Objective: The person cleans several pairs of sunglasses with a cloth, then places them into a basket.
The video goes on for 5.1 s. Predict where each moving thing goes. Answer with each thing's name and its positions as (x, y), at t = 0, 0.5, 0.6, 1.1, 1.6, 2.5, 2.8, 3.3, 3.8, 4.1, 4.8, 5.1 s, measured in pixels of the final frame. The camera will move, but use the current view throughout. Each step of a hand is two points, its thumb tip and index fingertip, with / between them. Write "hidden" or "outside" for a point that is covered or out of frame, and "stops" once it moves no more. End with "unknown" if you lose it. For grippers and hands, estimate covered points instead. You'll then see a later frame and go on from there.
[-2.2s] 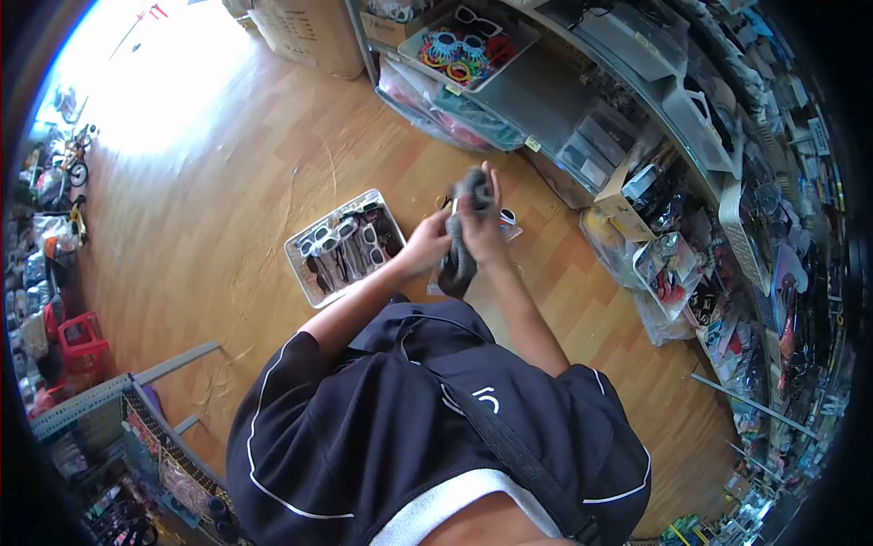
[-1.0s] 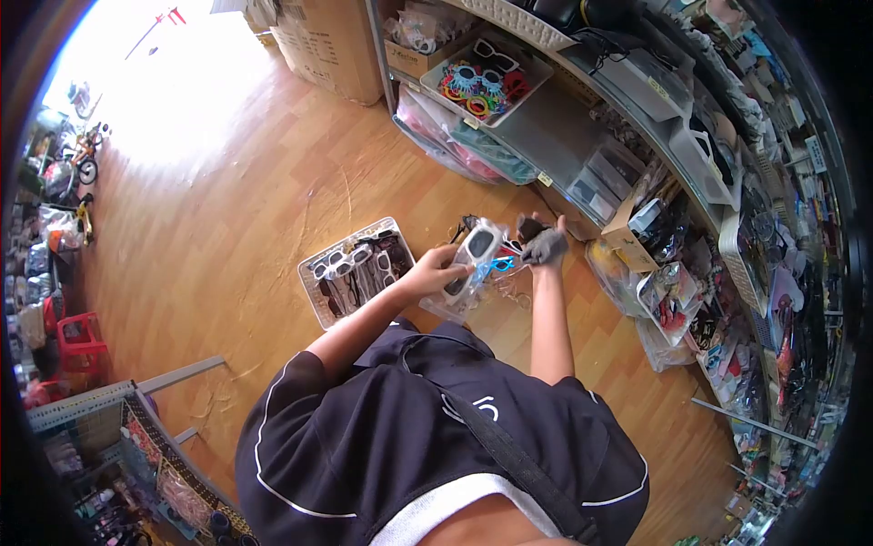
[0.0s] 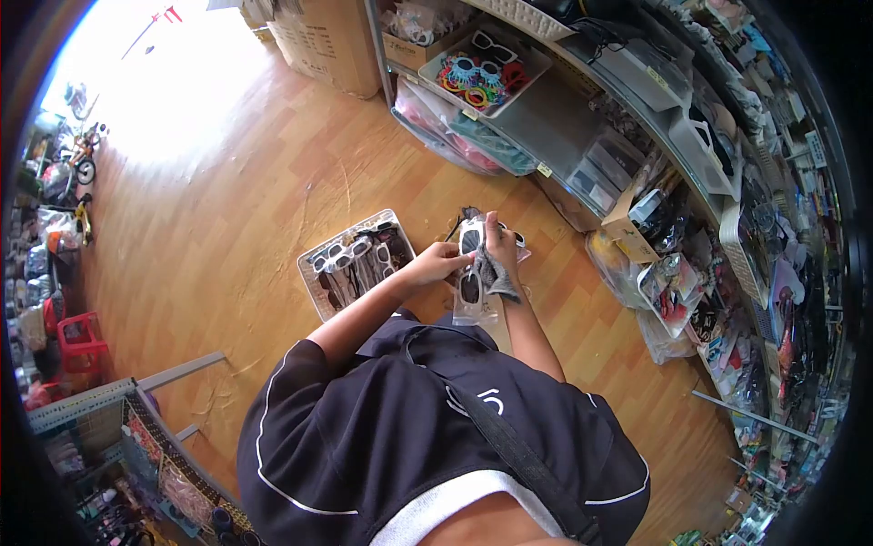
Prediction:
gray cleaning cloth: (496, 277) (500, 261) (478, 287) (479, 298) (489, 301) (510, 272) (510, 280) (509, 289) (498, 288) (493, 294) (451, 320) (432, 333)
white sunglasses in clear sleeve: (471, 265) (456, 240) (467, 244) (453, 232) (425, 209) (449, 212) (487, 259) (471, 253) (463, 247) (463, 258) (440, 269) (406, 274)
left hand: (475, 254)/(471, 267) (458, 236)/(455, 230) (468, 243)/(469, 230) (450, 230)/(450, 224) (414, 203)/(410, 198) (404, 200)/(392, 190) (466, 229)/(468, 211) (468, 235)/(466, 228) (459, 231)/(454, 229) (464, 237)/(460, 239) (413, 273)/(433, 288) (398, 259)/(417, 268)
right hand: (490, 212)/(486, 246) (539, 223)/(486, 218) (499, 228)/(474, 222) (451, 260)/(460, 262) (489, 253)/(483, 254) (504, 229)/(504, 231) (494, 248)/(496, 247) (486, 262)/(492, 254) (485, 260)/(489, 254) (492, 260)/(495, 261) (454, 286)/(453, 286) (421, 309)/(422, 307)

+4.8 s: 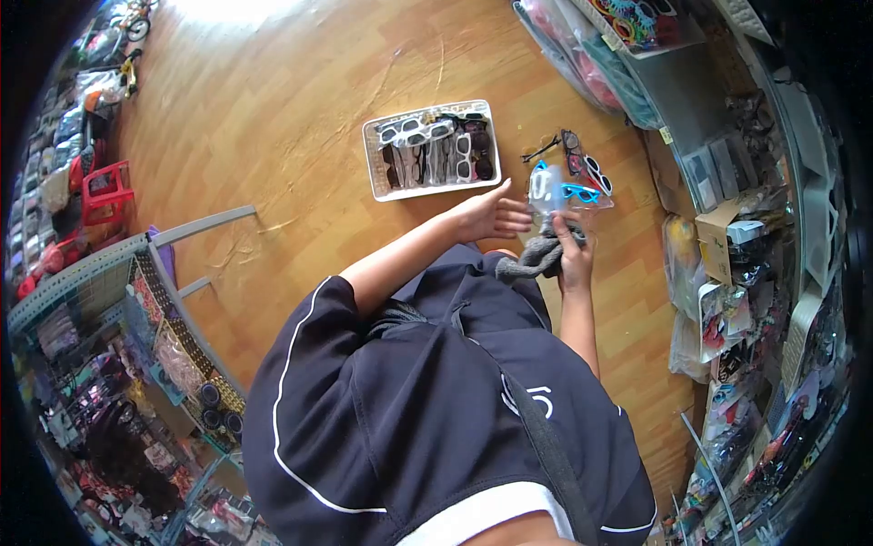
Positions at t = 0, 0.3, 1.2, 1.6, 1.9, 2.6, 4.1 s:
gray cleaning cloth: (537, 255) (507, 258) (549, 229) (541, 223) (544, 227) (551, 235) (623, 203)
white sunglasses in clear sleeve: (546, 194) (499, 181) (440, 166) stops
blue round sunglasses: (542, 169) (542, 169) (542, 169) (542, 169) (542, 169) (553, 191) (619, 112)
left hand: (508, 183)/(522, 207) (495, 161)/(512, 179) (438, 161)/(432, 155) (437, 165)/(425, 154) (541, 161)/(546, 160) (690, 418)/(688, 397) (596, 148)/(590, 152)
right hand: (556, 219)/(554, 218) (504, 227)/(505, 225) (556, 206)/(567, 203) (550, 200)/(558, 205) (550, 193)/(565, 183) (557, 209)/(564, 211) (646, 160)/(652, 153)

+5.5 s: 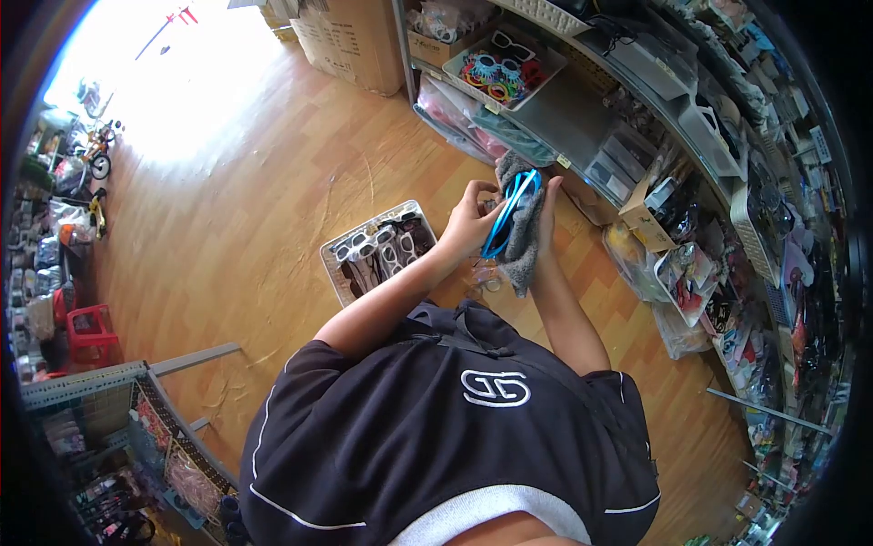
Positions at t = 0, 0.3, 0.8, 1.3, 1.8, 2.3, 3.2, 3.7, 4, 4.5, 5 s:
gray cleaning cloth: (521, 235) (513, 235) (512, 238) (509, 235) (484, 236) (501, 247) (500, 301) (519, 276) (518, 275) (511, 268) (459, 241)
blue round sunglasses: (510, 214) (505, 205) (493, 199) (491, 203) (471, 179) (474, 210) (378, 270) (381, 275) stops
blue cat-eye sunglasses: (511, 246) (511, 246) (511, 246) (511, 246) (511, 246) (511, 246) (511, 246) (511, 246) (511, 249) (505, 241) (436, 215)
left hand: (506, 207)/(496, 197) (500, 196)/(484, 185) (499, 189)/(502, 202) (503, 198)/(500, 198) (487, 174)/(478, 165) (477, 204)/(471, 199) (383, 265)/(375, 266) (380, 271)/(376, 263) (381, 268)/(376, 266) (380, 268)/(380, 267) (369, 259)/(366, 268)
right hand: (564, 178)/(516, 180) (545, 170)/(499, 172) (534, 170)/(506, 187) (512, 158)/(509, 189) (484, 178)/(493, 184) (513, 186)/(505, 212) (507, 271)/(510, 276) (527, 250)/(542, 245) (527, 251)/(531, 256) (522, 250)/(526, 254) (461, 214)/(465, 216)

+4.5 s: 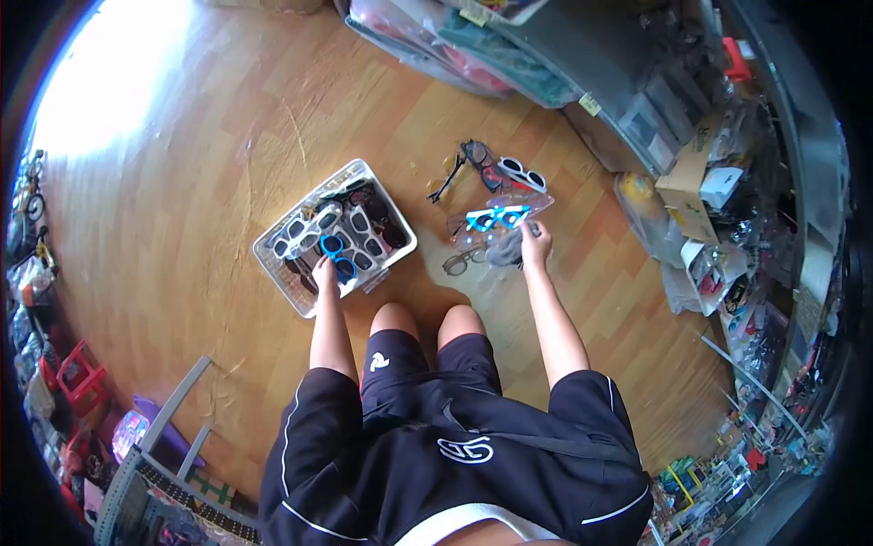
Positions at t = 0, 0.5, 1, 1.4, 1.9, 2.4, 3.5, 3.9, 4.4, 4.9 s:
gray cleaning cloth: (506, 248) (434, 258) (380, 316) (509, 289) (576, 305) (511, 315) (481, 269) (515, 295) (529, 302) (575, 289)
blue cat-eye sunglasses: (498, 217) (404, 225) (353, 247) (467, 265) (529, 252) (490, 252) (454, 288) (306, 243) (315, 257) (313, 269)
thin-framed glasses with dark arms: (465, 231) (465, 231) (465, 231) (465, 231) (465, 231) (465, 231) (465, 231) (465, 231) (465, 231) (483, 225)
left hand: (332, 258)/(332, 253) (313, 261)/(312, 269) (339, 230)/(371, 235) (474, 262)/(478, 256) (546, 264)/(548, 254) (502, 281)/(505, 263) (451, 291)/(454, 285) (304, 258)/(299, 258) (305, 263)/(298, 262) (472, 227)/(472, 222)
right hand: (520, 224)/(525, 227) (434, 215)/(441, 216) (366, 318)/(361, 300) (516, 258)/(509, 250) (568, 310)/(588, 282) (512, 320)/(509, 296) (474, 247)/(475, 239) (522, 272)/(516, 266) (539, 282)/(532, 274) (602, 268)/(593, 263)

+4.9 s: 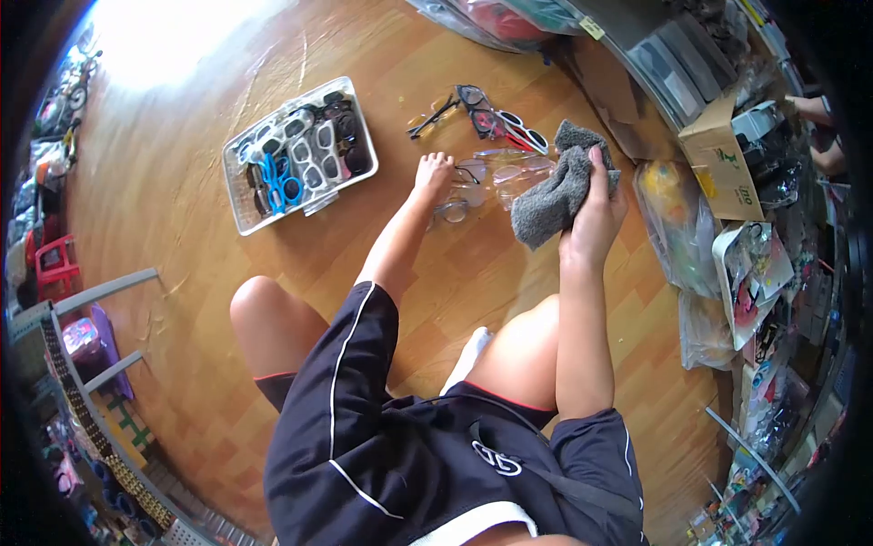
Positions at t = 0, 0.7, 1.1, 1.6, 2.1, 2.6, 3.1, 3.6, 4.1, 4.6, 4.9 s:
gray cleaning cloth: (557, 191) (522, 171) (525, 191) (738, 457) hidden hidden hidden hidden hidden hidden hidden
thin-framed glasses with dark arms: (465, 176) (491, 220) (489, 225) hidden hidden hidden hidden hidden hidden hidden hidden
left hand: (449, 172)/(451, 167) (518, 205)/(524, 209) (487, 196)/(498, 209) unknown
right hand: (599, 152)/(585, 151) (519, 139)/(533, 124) (542, 133)/(541, 146) unknown

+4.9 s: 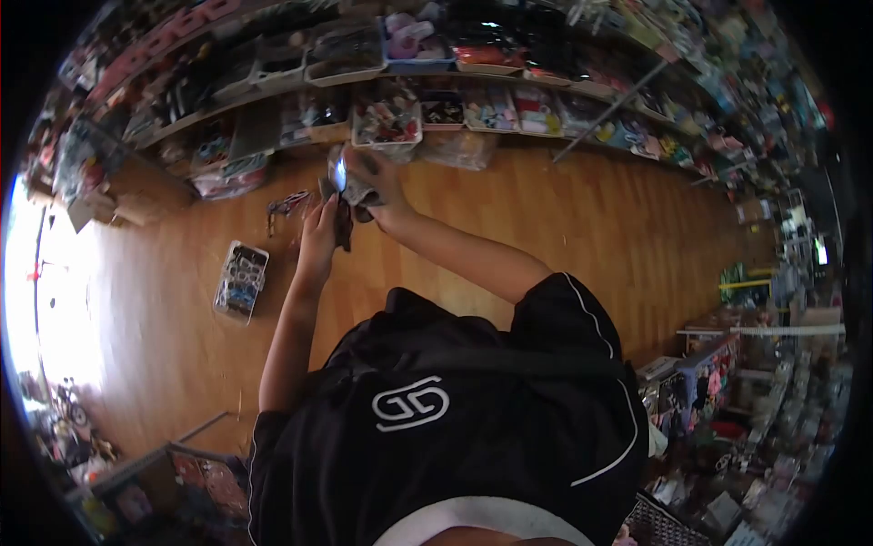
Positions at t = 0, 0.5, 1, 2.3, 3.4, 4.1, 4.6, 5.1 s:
gray cleaning cloth: (357, 190) (398, 201) (481, 182) (363, 52) (337, 144) (234, 160) (211, 179) (213, 215)
thin-framed glasses with dark arms: (340, 194) (388, 187) (466, 177) (342, 48) (328, 155) (202, 177) (198, 193) (199, 232)
left hand: (331, 197)/(347, 211) (375, 176)/(391, 193) (457, 167)/(466, 193) outside outside (201, 170)/(188, 182) (208, 193)/(199, 201) (207, 228)/(197, 249)
right hand: (355, 154)/(346, 160) (406, 165)/(396, 182) (488, 155)/(479, 158) (343, 45)/(344, 50) (320, 146)/(324, 150) (210, 169)/(212, 175) (197, 186)/(200, 190) (202, 229)/(207, 232)

